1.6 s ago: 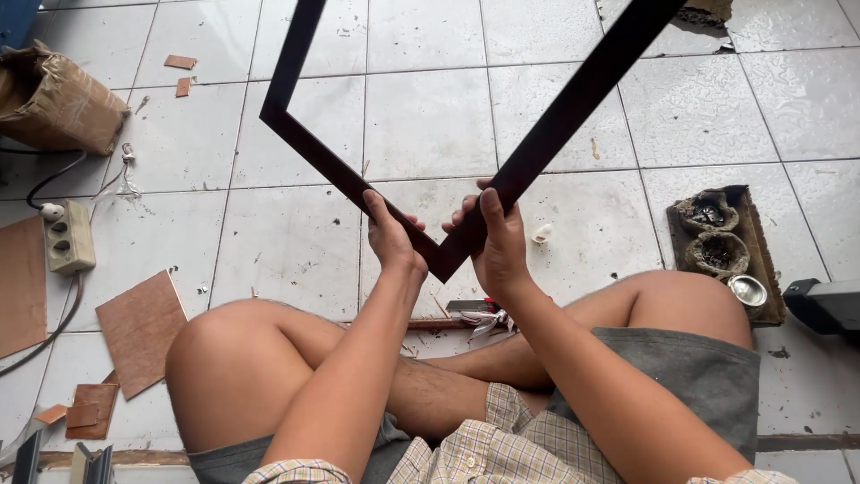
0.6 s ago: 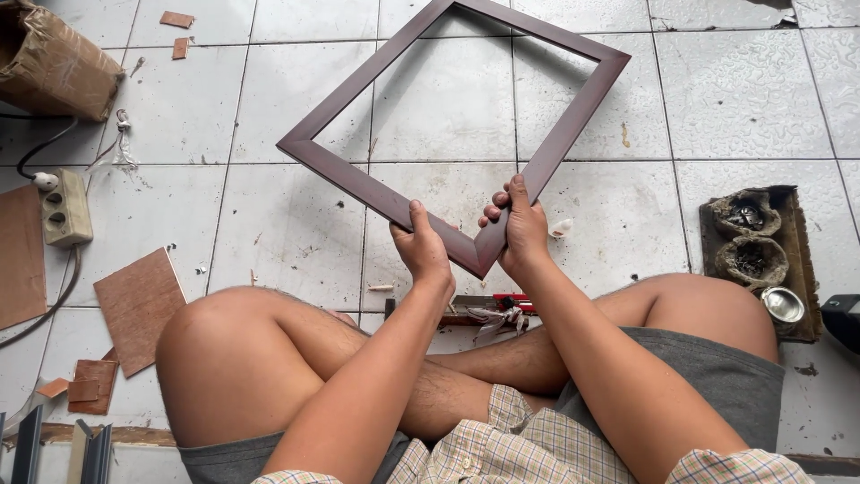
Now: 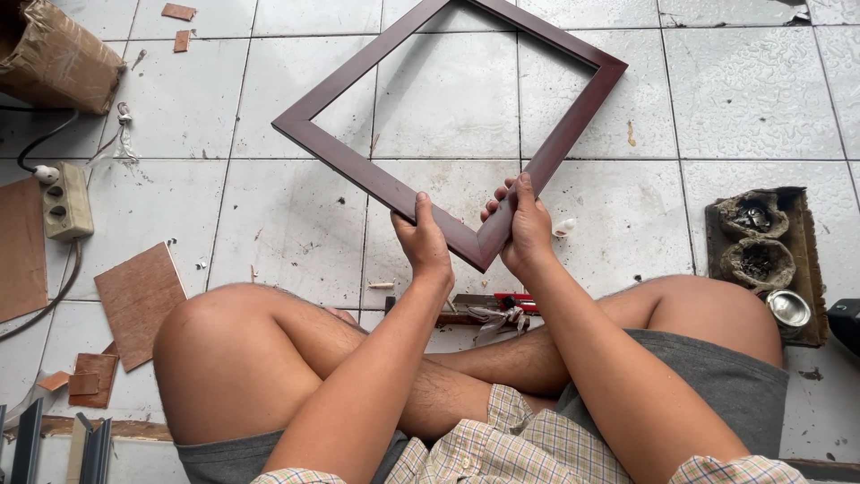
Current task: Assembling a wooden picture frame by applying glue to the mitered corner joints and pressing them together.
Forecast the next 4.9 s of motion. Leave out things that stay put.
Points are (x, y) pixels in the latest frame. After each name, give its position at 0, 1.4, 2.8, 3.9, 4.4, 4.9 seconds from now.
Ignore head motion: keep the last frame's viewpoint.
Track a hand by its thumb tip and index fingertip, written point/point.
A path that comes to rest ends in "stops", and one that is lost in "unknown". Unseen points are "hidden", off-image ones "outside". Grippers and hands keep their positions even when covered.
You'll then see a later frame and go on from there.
rectangular picture frame: (451, 102) (468, 64) (468, 47) (434, 88) stops
left hand: (426, 193)/(417, 200) (441, 126)/(436, 129) (440, 152)/(431, 144) (406, 170)/(418, 169) (413, 167)/(421, 170) (415, 164)/(423, 168)
right hand: (529, 172)/(514, 184) (532, 135)/(491, 148) (547, 146)/(497, 143) (512, 210)/(511, 217) (439, 290)/(471, 285) (439, 292)/(473, 289)

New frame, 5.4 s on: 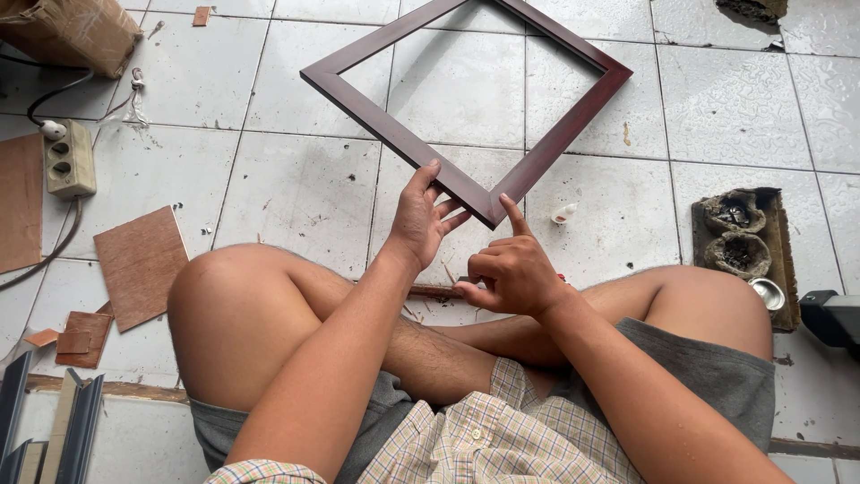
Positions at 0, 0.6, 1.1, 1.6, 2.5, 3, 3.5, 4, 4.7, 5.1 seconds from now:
rectangular picture frame: (468, 81) (467, 82) (465, 80) (467, 79) (472, 80) (472, 80) (472, 85) (466, 83) (477, 95) (554, 47)
left hand: (435, 159)/(436, 167) (435, 159)/(434, 166) (433, 158)/(434, 163) (433, 157)/(435, 163) (434, 160)/(438, 164) (435, 160)/(435, 166) (435, 167)/(437, 175) (443, 173)/(434, 175) (438, 185)/(448, 202) (490, 192)/(485, 224)
right hand: (455, 284)/(486, 282) (466, 269)/(492, 274) (461, 280)/(487, 285) (459, 271)/(486, 277) (477, 253)/(501, 261) (472, 267)/(496, 274) (467, 274)/(497, 273) (598, 193)/(563, 208) (548, 173)/(522, 187) (558, 159)/(555, 178)

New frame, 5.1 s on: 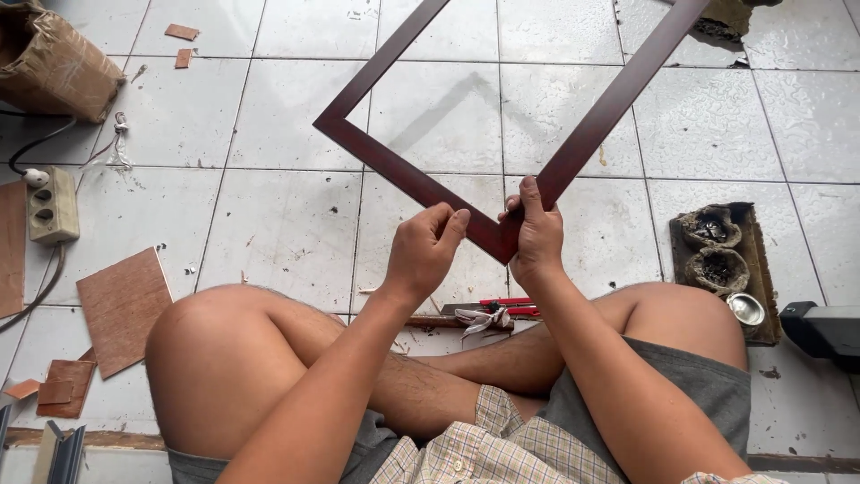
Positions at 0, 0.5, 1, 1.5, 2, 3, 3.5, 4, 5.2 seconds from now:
rectangular picture frame: (517, 74) (436, 63) (366, 71) (410, 92) (409, 95) (303, 69) (318, 67) (331, 65) (415, 101)
small square plywood board: (125, 312) (125, 312) (125, 312) (125, 312) (125, 312) (125, 312) (12, 420) (173, 258) (455, 226)
left hand: (464, 212)/(462, 243) (467, 186)/(439, 158) (403, 190)/(387, 160) (401, 189)/(396, 162) (426, 182)/(431, 188) (344, 115)/(377, 121) unknown
right hand: (529, 177)/(529, 195) (448, 203)/(460, 164) (526, 178)/(481, 179) (499, 198)/(479, 194) (487, 188)/(468, 185) (203, 365)/(162, 325) (188, 377)/(116, 318) (274, 237)/(275, 228) (498, 265)/(473, 252)

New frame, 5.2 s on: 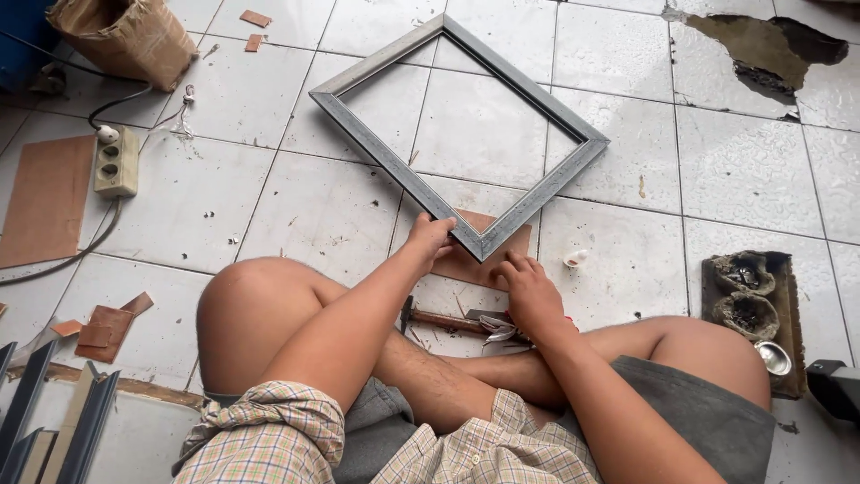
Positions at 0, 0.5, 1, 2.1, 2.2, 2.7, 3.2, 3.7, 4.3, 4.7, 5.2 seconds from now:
left hand: (454, 219)/(433, 219) (467, 254)/(469, 224) (469, 278)/(448, 250) (464, 273)/(460, 253) (470, 288)/(464, 259) (475, 272)/(482, 240) (493, 257)/(486, 257) (498, 233)/(487, 263) (498, 227)/(489, 255) stops
right hand: (517, 292)/(494, 276) (520, 290)/(501, 275) (523, 273)/(533, 248) (518, 274)/(516, 249) (512, 283)/(508, 257) (520, 281)/(519, 268) (748, 285)/(751, 286) (784, 311)/(787, 290) (724, 277)/(734, 277) (720, 268)/(727, 284) (728, 258)/(719, 265)

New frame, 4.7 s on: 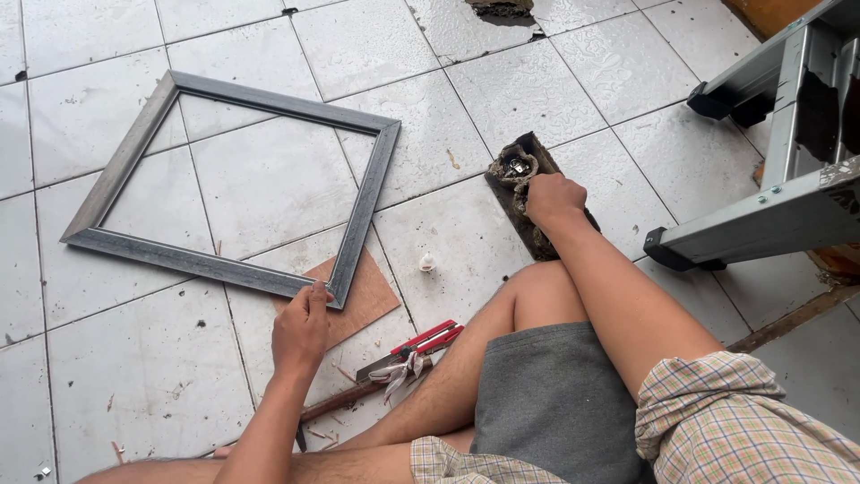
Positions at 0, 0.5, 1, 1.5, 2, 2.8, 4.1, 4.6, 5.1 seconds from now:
left hand: (314, 283)/(331, 306) (312, 286)/(328, 307) (305, 287)/(322, 311) (307, 287)/(324, 309) (337, 332)/(332, 337) (315, 332)/(313, 321) (307, 299)/(308, 285) (306, 297)/(306, 285) (305, 341)/(313, 342)
right hand: (532, 198)/(543, 209) (527, 192)/(524, 201) (456, 236)/(451, 236) (466, 244)/(461, 244) (453, 250)/(451, 250) (319, 290)/(314, 283) (314, 292)/(314, 277) (318, 287)/(316, 276) (329, 290)/(318, 284)

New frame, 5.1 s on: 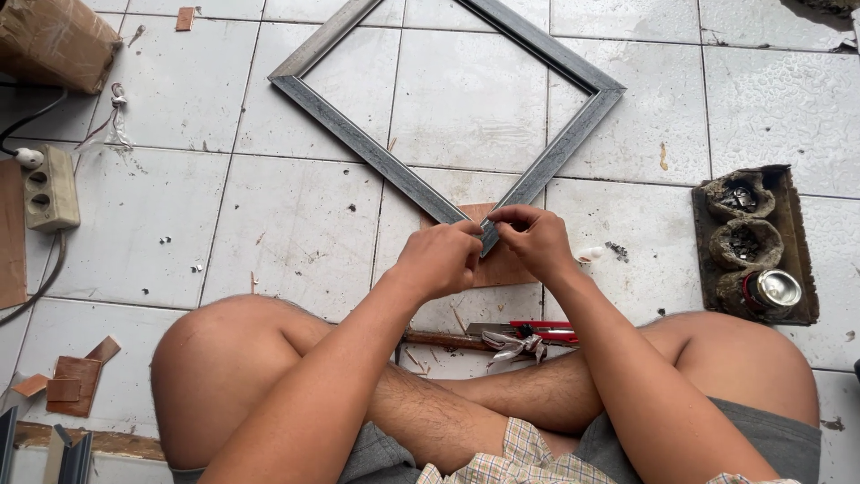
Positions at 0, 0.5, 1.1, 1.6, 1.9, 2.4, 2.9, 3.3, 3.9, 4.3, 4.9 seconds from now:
small wooden-handled hammer: (460, 342) (460, 342) (460, 342) (455, 334) (498, 272) (527, 263) (518, 255) (519, 251) (523, 248) stops
single small metal V-nail: (486, 222) (481, 230) (481, 241) stops
left hand: (460, 268)/(467, 272) (447, 292)/(458, 296) (439, 284)/(439, 284) (422, 253)/(425, 256) (419, 250)/(422, 246) (460, 303)/(475, 285) (459, 306)/(470, 288) stops
right hand: (497, 229)/(489, 219) (491, 238)/(479, 207) (509, 226)/(513, 225) (446, 339)/(445, 323) (498, 279)/(505, 276) (518, 263)/(513, 237) (512, 261)/(501, 228) (511, 260)/(499, 226) (515, 251)/(508, 215) (512, 255)/(506, 220) (510, 258)/(502, 223)

